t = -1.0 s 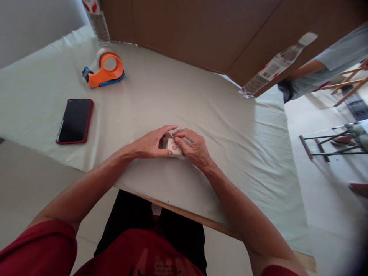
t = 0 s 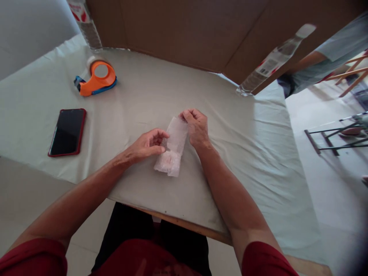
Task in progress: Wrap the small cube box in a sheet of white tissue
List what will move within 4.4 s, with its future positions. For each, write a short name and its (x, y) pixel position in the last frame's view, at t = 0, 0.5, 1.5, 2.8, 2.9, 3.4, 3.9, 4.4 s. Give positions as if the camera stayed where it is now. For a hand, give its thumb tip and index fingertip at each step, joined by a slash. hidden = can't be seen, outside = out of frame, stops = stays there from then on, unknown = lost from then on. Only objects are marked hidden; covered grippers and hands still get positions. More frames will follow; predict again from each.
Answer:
small cream cube box with red logo: (167, 160) (168, 153) (168, 153) (168, 153) (168, 153) (168, 153) (168, 153) (221, 154)
white translucent tissue sheet: (174, 147) (170, 148) (170, 147) (168, 137) (169, 137) (167, 139) (169, 151) (168, 152)
left hand: (167, 150)/(169, 137) (162, 142)/(168, 130) (164, 141)/(156, 131) (144, 123)/(144, 118) (142, 122)/(140, 113) (158, 135)/(161, 133) (161, 161)/(163, 136) (168, 174)/(172, 142)
right hand: (182, 110)/(182, 118) (166, 136)/(178, 137) (175, 132)/(167, 134) (194, 126)/(193, 124) (196, 125)/(195, 122) (184, 135)/(176, 134) (174, 160)/(172, 145) (217, 157)/(220, 143)

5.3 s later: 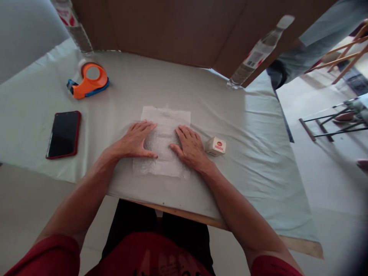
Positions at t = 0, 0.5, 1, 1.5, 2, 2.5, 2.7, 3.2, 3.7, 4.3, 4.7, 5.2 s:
small cream cube box with red logo: (217, 146) (217, 146) (217, 146) (214, 145) (180, 141) (165, 144) stops
white translucent tissue sheet: (163, 142) (163, 142) (163, 141) (161, 141) (161, 141) (161, 141) (161, 141) (161, 141) (161, 141) (162, 141) (165, 136) (166, 133)
left hand: (157, 155)/(157, 124) (159, 155)/(161, 127) (157, 166)/(163, 134) unknown
right hand: (171, 144)/(174, 130) (175, 140)/(175, 129) (176, 140)/(175, 129) (204, 148)/(204, 130) (176, 150)/(176, 126) (165, 152)/(163, 135) (164, 152)/(162, 135) (164, 152)/(162, 135) (163, 152)/(163, 133) (165, 153)/(164, 133) (166, 153)/(162, 135) (171, 149)/(166, 132)

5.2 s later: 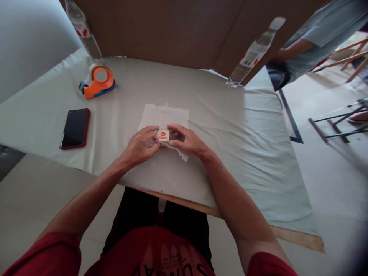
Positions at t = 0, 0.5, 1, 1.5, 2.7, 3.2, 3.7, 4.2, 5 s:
small cream cube box with red logo: (163, 136) (164, 136) (163, 138) (164, 139) (158, 142) hidden hidden hidden (167, 142)
white translucent tissue sheet: (164, 126) (165, 125) (163, 127) (164, 129) (161, 128) (157, 124) (161, 122) (170, 121) (172, 129)
left hand: (157, 143)/(158, 144) (161, 137)/(158, 138) (162, 135)/(158, 139) (163, 136)/(158, 137) (143, 137)/(136, 133) (151, 138)/(139, 138) (150, 137)/(147, 136) (159, 134)/(159, 134) (163, 143)/(165, 139)
right hand: (169, 141)/(166, 127) (170, 141)/(171, 140) (169, 136)/(172, 140) (182, 129)/(180, 128) (162, 140)/(158, 140) (160, 139)/(158, 140) (158, 140)/(157, 137) (164, 140)/(157, 122) (177, 139)/(188, 126)

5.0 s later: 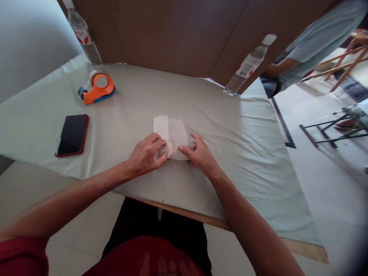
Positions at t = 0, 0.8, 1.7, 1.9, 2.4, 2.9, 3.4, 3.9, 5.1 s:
white translucent tissue sheet: (172, 136) (170, 134) (164, 133) (163, 134) (163, 132) (164, 129) (164, 132) (164, 133) (165, 143)
left hand: (163, 150)/(165, 147) (166, 151)/(168, 147) (165, 151)/(170, 139) (160, 150)/(165, 139) (166, 148)/(162, 150) (165, 147)/(167, 142) (166, 148)/(167, 148) (166, 147)/(167, 149) (163, 146)/(156, 139)
right hand: (177, 146)/(187, 133) (178, 148)/(181, 128) (171, 153)/(166, 134) (169, 155)/(164, 134) (173, 152)/(162, 132) (172, 143)/(166, 131) (173, 133)/(170, 126) (164, 127)/(168, 127) (165, 139)/(166, 142)

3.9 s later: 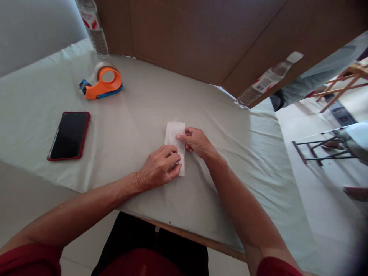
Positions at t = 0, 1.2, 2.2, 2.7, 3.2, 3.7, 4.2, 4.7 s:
white translucent tissue sheet: (175, 143) (178, 157) (178, 155) (175, 153) (175, 150) (176, 152) (175, 153) (174, 155)
left hand: (177, 162)/(178, 163) (173, 158)/(167, 151) (167, 162)/(175, 149) (172, 159)/(171, 142) (170, 155)/(166, 145) (171, 160)/(171, 152) (172, 160)/(172, 152) (174, 157)/(171, 152)
right hand: (174, 137)/(178, 136) (180, 155)/(179, 156) (180, 156)/(174, 148) (178, 144)/(176, 148) (186, 146)/(189, 143) (182, 146)/(175, 155) (183, 144)/(177, 145) (181, 143)/(179, 144)

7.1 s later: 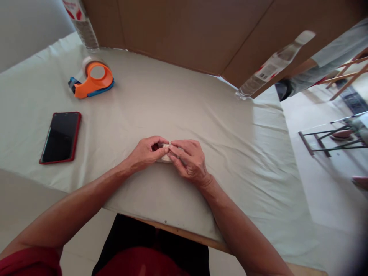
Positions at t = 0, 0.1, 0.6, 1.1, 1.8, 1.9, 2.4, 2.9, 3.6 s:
small cream cube box with red logo: (166, 153) (165, 153) (170, 154) (170, 153) (171, 154) (171, 153) (170, 154) (170, 154) (171, 159)
left hand: (168, 149)/(169, 145) (165, 151)/(168, 146) (164, 151)/(167, 144) (156, 140)/(156, 123) (166, 156)/(168, 130) (166, 155)/(169, 131) (160, 150)/(163, 131) (162, 156)/(167, 134) (167, 162)/(171, 136)
right hand: (171, 155)/(165, 150) (171, 154)/(167, 150) (193, 143)/(191, 138) (196, 139)/(191, 130) (172, 156)/(179, 136) (170, 156)/(174, 139) (184, 147)/(185, 136) (170, 155)/(175, 144) (176, 146)/(175, 149)

